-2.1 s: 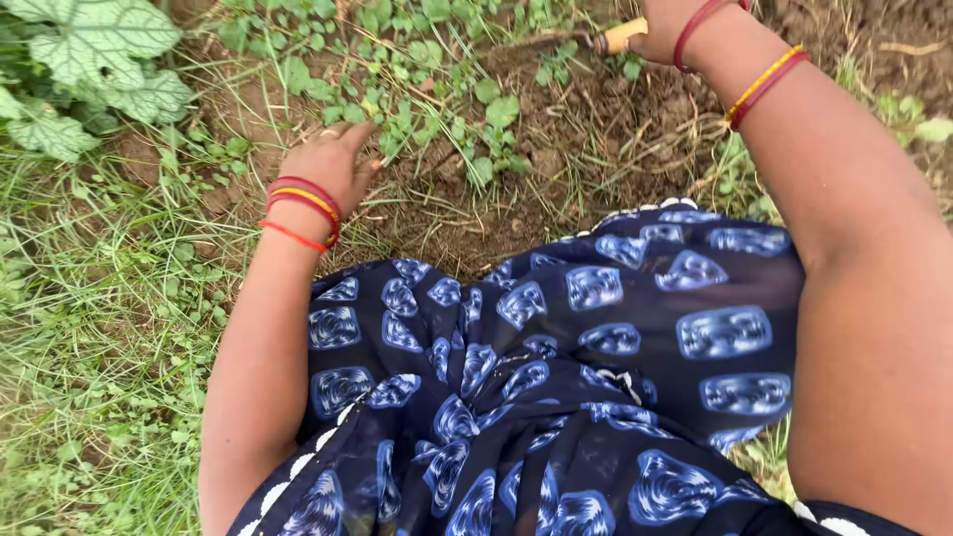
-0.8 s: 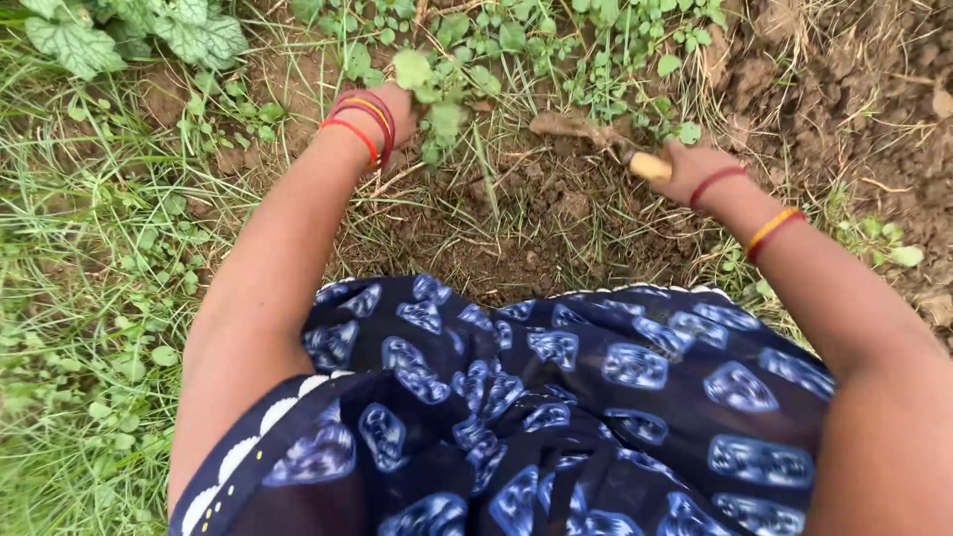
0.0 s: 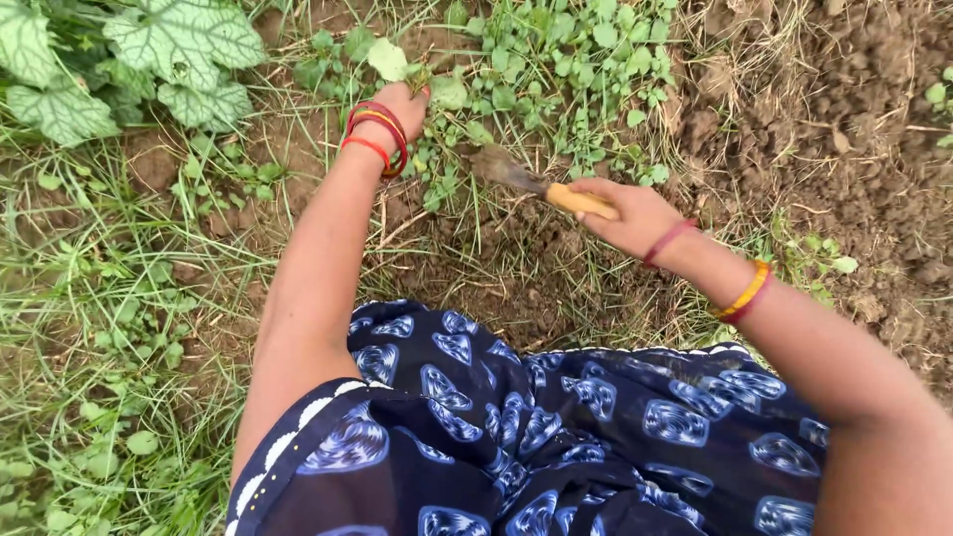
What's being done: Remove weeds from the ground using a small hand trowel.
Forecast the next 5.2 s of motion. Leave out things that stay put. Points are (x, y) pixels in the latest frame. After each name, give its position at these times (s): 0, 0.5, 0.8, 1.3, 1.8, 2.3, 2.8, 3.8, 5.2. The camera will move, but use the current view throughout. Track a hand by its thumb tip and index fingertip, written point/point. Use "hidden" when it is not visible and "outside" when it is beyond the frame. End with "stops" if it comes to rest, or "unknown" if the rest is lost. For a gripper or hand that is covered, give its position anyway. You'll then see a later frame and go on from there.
small hand trowel with wooden handle: (542, 188) (516, 180) (513, 181) (494, 169) (484, 176) (490, 201) (487, 206) (488, 186) (491, 211)
bunch of leafy green weeds: (415, 74) (428, 61) (416, 63) (394, 68) (443, 117) (441, 115) (445, 115) (424, 112) (430, 106)
left hand: (428, 88)/(408, 105) (430, 68)/(416, 84) unknown
right hand: (583, 219)/(572, 188) (551, 203)/(544, 178) (543, 210)/(541, 184) (504, 213)/(511, 174) (495, 222)/(503, 181) (508, 253)/(510, 213) (496, 259)/(504, 216) (523, 237)/(523, 191) (514, 256)/(528, 229)

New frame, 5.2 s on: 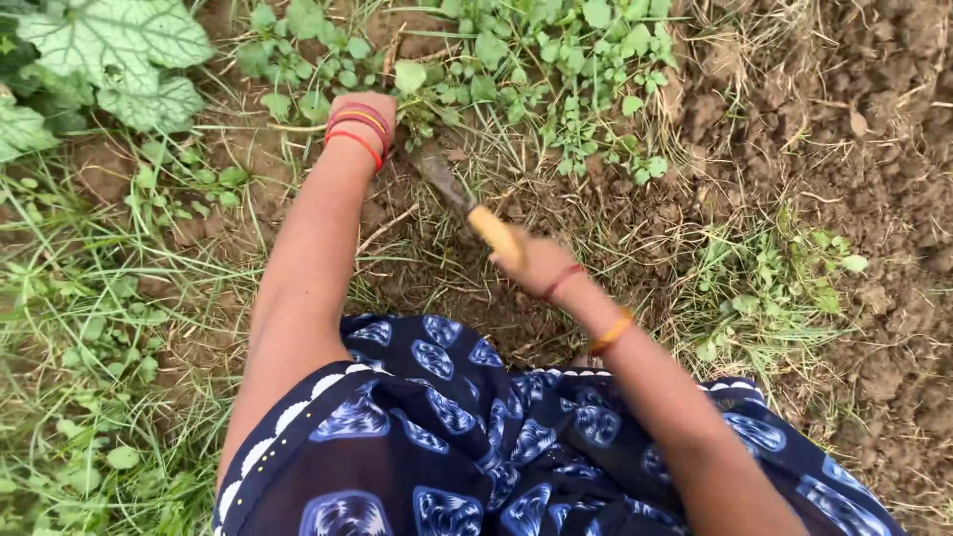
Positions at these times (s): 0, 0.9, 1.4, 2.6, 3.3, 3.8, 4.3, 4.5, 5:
small hand trowel with wooden handle: (469, 207) (519, 196) (522, 195) (526, 186) (529, 214) (544, 178) (528, 167) (514, 176) (503, 169)
bunch of leafy green weeds: (402, 95) (394, 127) (399, 132) (377, 125) (351, 115) (354, 86) (358, 58) (372, 55) (374, 73)
left hand: (379, 121)/(377, 121) (411, 146)/(412, 126) (416, 146)/(413, 143) (431, 167)/(427, 167) (392, 150)/(377, 145) unknown
right hand: (493, 253)/(508, 224) (526, 213)/(534, 192) (529, 206)/(542, 190) (525, 198)/(537, 185) (525, 232)/(535, 207) (576, 214)/(572, 175) (547, 197)/(552, 167) (518, 223)/(534, 186) (498, 224)/(512, 183)

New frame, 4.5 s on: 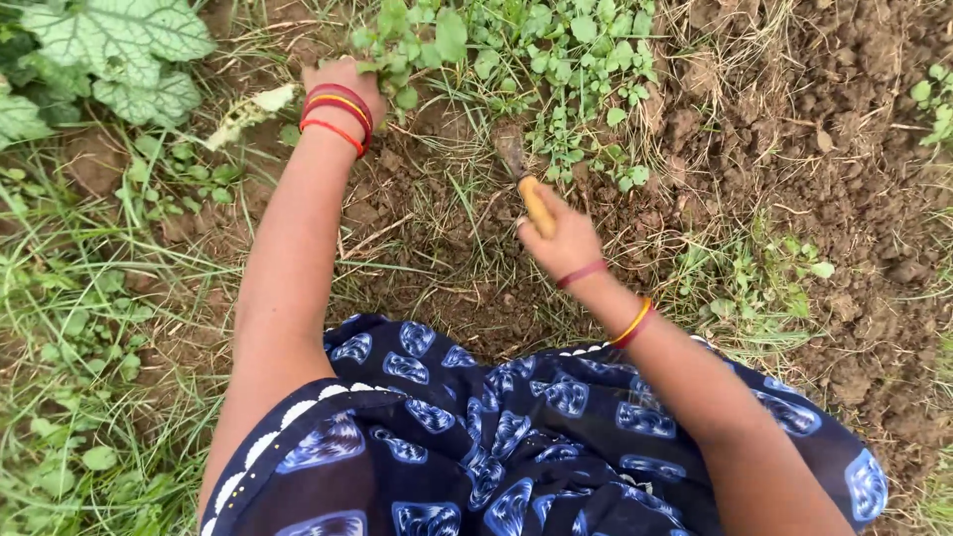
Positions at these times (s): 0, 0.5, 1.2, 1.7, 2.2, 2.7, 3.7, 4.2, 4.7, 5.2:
small hand trowel with wooden handle: (524, 179) (513, 171) (544, 142) (492, 167) (477, 172) (478, 162) (508, 135) (542, 132) (542, 111) (528, 146)
bunch of leafy green weeds: (387, 60) (389, 77) (400, 77) (403, 86) (404, 88) (411, 98) (403, 88) (431, 96) (430, 64) (434, 60)
left hand: (372, 90)/(366, 85) (381, 114)/(370, 102) (363, 112)/(359, 108) (376, 122)/(372, 113) (378, 127)/(371, 117) (376, 131)/(374, 120) (374, 127)/(367, 113) (391, 129)/(390, 117) (427, 111)/(412, 87) (421, 115)/(408, 94)
right hand: (527, 224)/(542, 189) (506, 225)/(521, 185) (565, 162)/(563, 134) (502, 190)/(505, 164) (467, 230)/(485, 185) (480, 203)/(484, 162) (528, 183)/(512, 163) (538, 138)/(547, 120) (531, 139)/(529, 134) (494, 178)/(496, 159)

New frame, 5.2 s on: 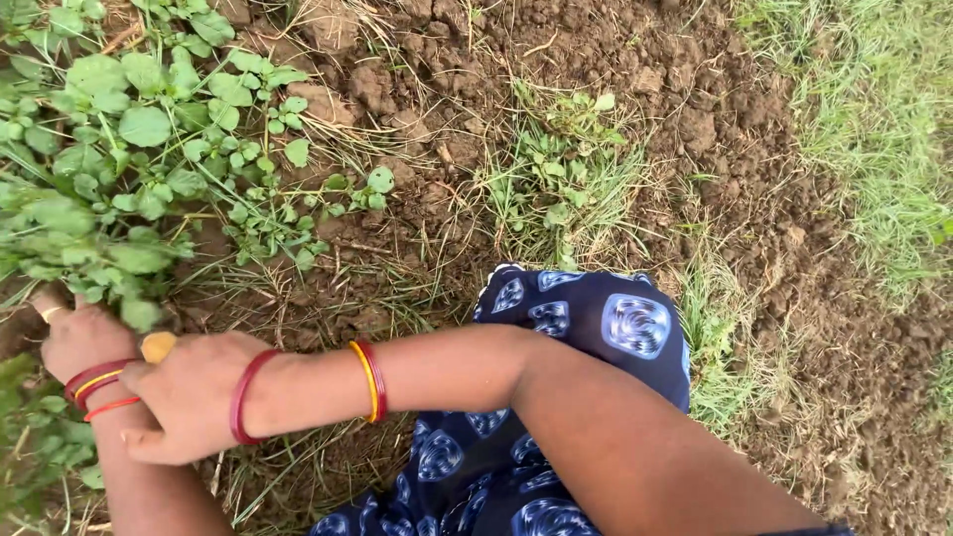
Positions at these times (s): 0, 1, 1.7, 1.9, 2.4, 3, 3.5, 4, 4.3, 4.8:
small hand trowel with wooden handle: (156, 347) (191, 347) (230, 322) (237, 328) (248, 344) (396, 292) (365, 315) (354, 302) (373, 269) (349, 288)
bunch of leafy green weeds: (74, 268) (89, 315) (79, 324) (63, 370) outside (188, 295) (242, 251) (234, 263) (207, 312) (92, 408)
left hand: (129, 317)/(96, 316) (145, 272)/(104, 271) (155, 302)/(157, 314) (105, 348)/(107, 343) outside (253, 303)/(234, 303) (313, 251)/(280, 243) (287, 255)/(277, 254) (231, 326)/(207, 318) (114, 402)/(99, 408)
right hand: (132, 446)/(149, 385) (236, 418)/(215, 382) (301, 355)/(261, 353) (309, 365)/(264, 353) (308, 355)/(267, 314) (457, 315)/(425, 278) (404, 359)/(387, 316) (370, 334)/(366, 308) (413, 293)/(380, 266) (403, 298)/(363, 274)

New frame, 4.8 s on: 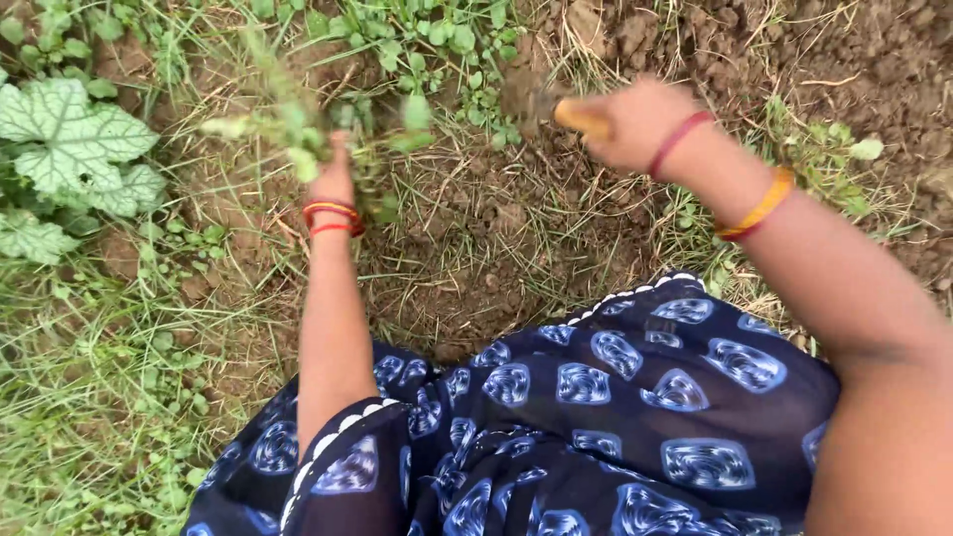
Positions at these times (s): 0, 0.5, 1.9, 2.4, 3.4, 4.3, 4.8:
small hand trowel with wooden handle: (555, 109) (559, 142) (565, 125) (514, 76) (484, 52) (476, 107) (443, 111)
bunch of leafy green weeds: (320, 131) (405, 91) (310, 163) (335, 163) (335, 175) (309, 179) (315, 197)
left hand: (337, 132)/(320, 138) (458, 111)/(445, 116) (348, 180)/(337, 183) (383, 191)/(370, 203) (378, 209)/(369, 218) (358, 201)/(348, 216) (365, 217)/(356, 227)
right hand: (593, 137)/(571, 105) (596, 186)/(585, 140) (596, 161)/(592, 118) (540, 113)/(539, 70) (512, 96)/(500, 45) (515, 146)/(492, 100) (474, 150)/(453, 103)

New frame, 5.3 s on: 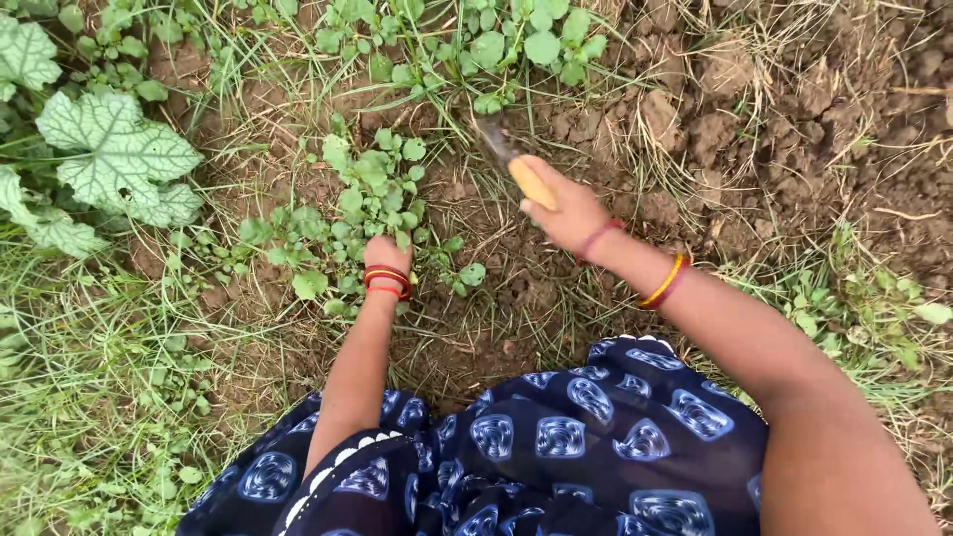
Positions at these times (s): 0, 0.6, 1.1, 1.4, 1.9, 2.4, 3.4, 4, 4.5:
small hand trowel with wooden handle: (511, 161) (510, 152) (540, 145) (468, 120) (495, 137) (550, 149) (530, 131) (528, 133) (537, 138)
bunch of leafy green weeds: (365, 208) (369, 206) (367, 209) (373, 209) (373, 210) (367, 78) (420, 58) (422, 59) (435, 63)
left hand: (412, 234)/(398, 248) (407, 242)/(401, 246) (413, 241)/(402, 245) (408, 245)/(400, 253) (409, 247)/(399, 250) (402, 115)/(384, 125) (453, 86)/(423, 64) (453, 91)/(443, 97) (462, 107)/(455, 115)
right hand: (525, 206)/(522, 155) (546, 200)/(519, 152) (584, 188)/(565, 132) (479, 159)/(471, 131) (532, 181)/(510, 135) (562, 187)/(558, 157) (522, 177)/(534, 139) (516, 177)/(531, 140) (525, 178)/(538, 144)

